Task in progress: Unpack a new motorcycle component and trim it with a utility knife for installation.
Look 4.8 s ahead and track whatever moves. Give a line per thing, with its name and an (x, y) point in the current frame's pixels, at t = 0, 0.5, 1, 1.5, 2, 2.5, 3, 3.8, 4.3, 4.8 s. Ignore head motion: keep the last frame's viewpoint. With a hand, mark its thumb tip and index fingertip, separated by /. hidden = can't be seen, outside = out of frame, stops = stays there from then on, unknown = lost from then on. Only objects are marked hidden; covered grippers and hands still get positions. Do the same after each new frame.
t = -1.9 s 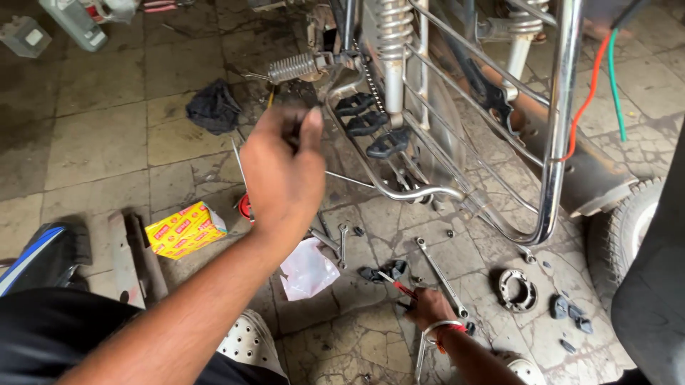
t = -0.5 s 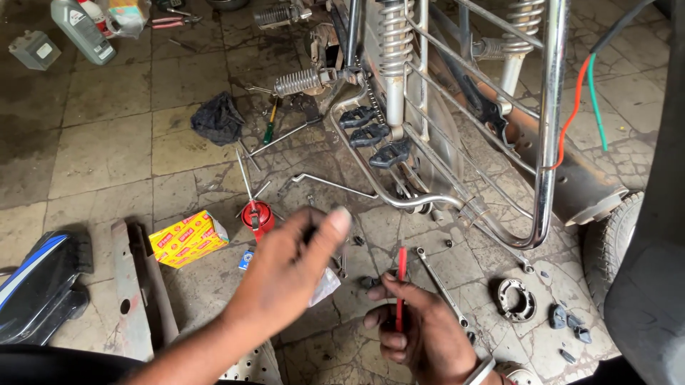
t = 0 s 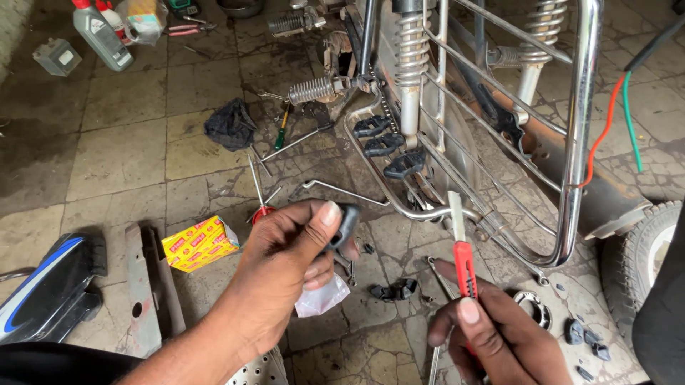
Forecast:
red utility knife: (466, 273) (427, 278) (422, 290) (421, 291) (419, 290) (426, 292) (422, 291) (490, 300) (467, 314) (468, 312)
black rubber damper: (340, 226) (362, 242) (364, 244) (367, 247) (367, 254) (372, 260) (376, 254) (353, 244) (358, 255) (369, 258)
left hand: (330, 207)/(346, 232) (358, 236)/(377, 249) (369, 244)/(386, 247) (368, 251)/(380, 247) (374, 255)/(380, 252) (379, 264)/(392, 262) (379, 265)/(392, 253) (348, 253)/(363, 261) (343, 267)/(364, 249) (337, 277)/(372, 255)
right hand: (468, 308)/(447, 282) (442, 333)/(453, 276) (437, 356)/(438, 300) (445, 338)/(442, 296) (447, 333)/(443, 292) (446, 339)/(443, 296) (433, 349)/(437, 306) (539, 358)/(518, 301) (521, 371)/(497, 321) (543, 349)/(499, 314)

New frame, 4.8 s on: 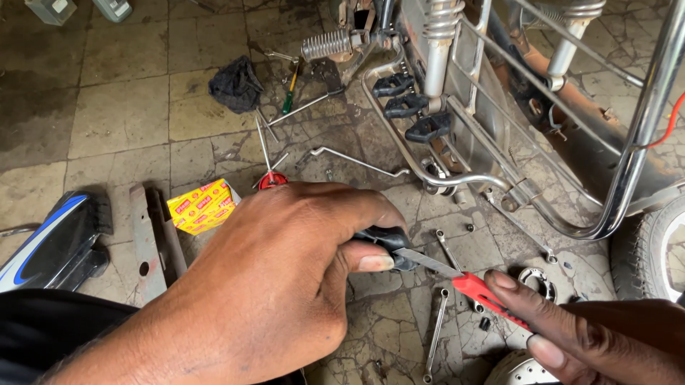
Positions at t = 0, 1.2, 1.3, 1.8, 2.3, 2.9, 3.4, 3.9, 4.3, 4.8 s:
red utility knife: (479, 292) (446, 265) (441, 264) (422, 255) (419, 248) (409, 266) (400, 274) (440, 259) (439, 260) (389, 271)
black rubber damper: (385, 242) (374, 222) (369, 219) (364, 208) (364, 207) (349, 223) (342, 234) (345, 213) (339, 212) (296, 149)
left hand: (351, 261)/(389, 238) (369, 236)/(386, 226) (366, 234)/(384, 219) (364, 224)/(381, 202) (381, 218)/(379, 211) (401, 209)/(374, 240) (377, 196)/(363, 236) (331, 176)/(351, 213) (367, 194)/(360, 226) (313, 141)/(309, 147)
right hand: (558, 329)/(511, 294) (486, 320)/(474, 265) (481, 320)/(470, 267) (446, 313)/(447, 258) (439, 308)/(445, 256) (427, 316)/(431, 261) (430, 336)/(428, 286) (458, 316)/(464, 266) (455, 316)/(466, 263) (399, 290)/(394, 257)

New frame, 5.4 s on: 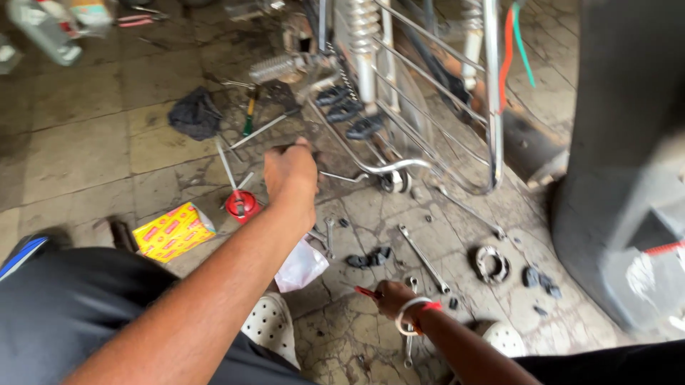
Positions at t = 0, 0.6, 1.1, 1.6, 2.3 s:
red utility knife: (369, 293) (373, 295) (376, 256) (289, 250) hidden
black rubber damper: hidden hidden (268, 97) (281, 86) hidden
left hand: (314, 137)/(318, 145) (276, 88)/(273, 101) (257, 65)/(264, 74) (269, 63)/(280, 74) (397, 290)/(385, 276)
right hand: (379, 301)/(380, 302) (377, 303)/(378, 307) (386, 262)/(379, 264) (313, 264)/(303, 245) (404, 275)/(392, 280)

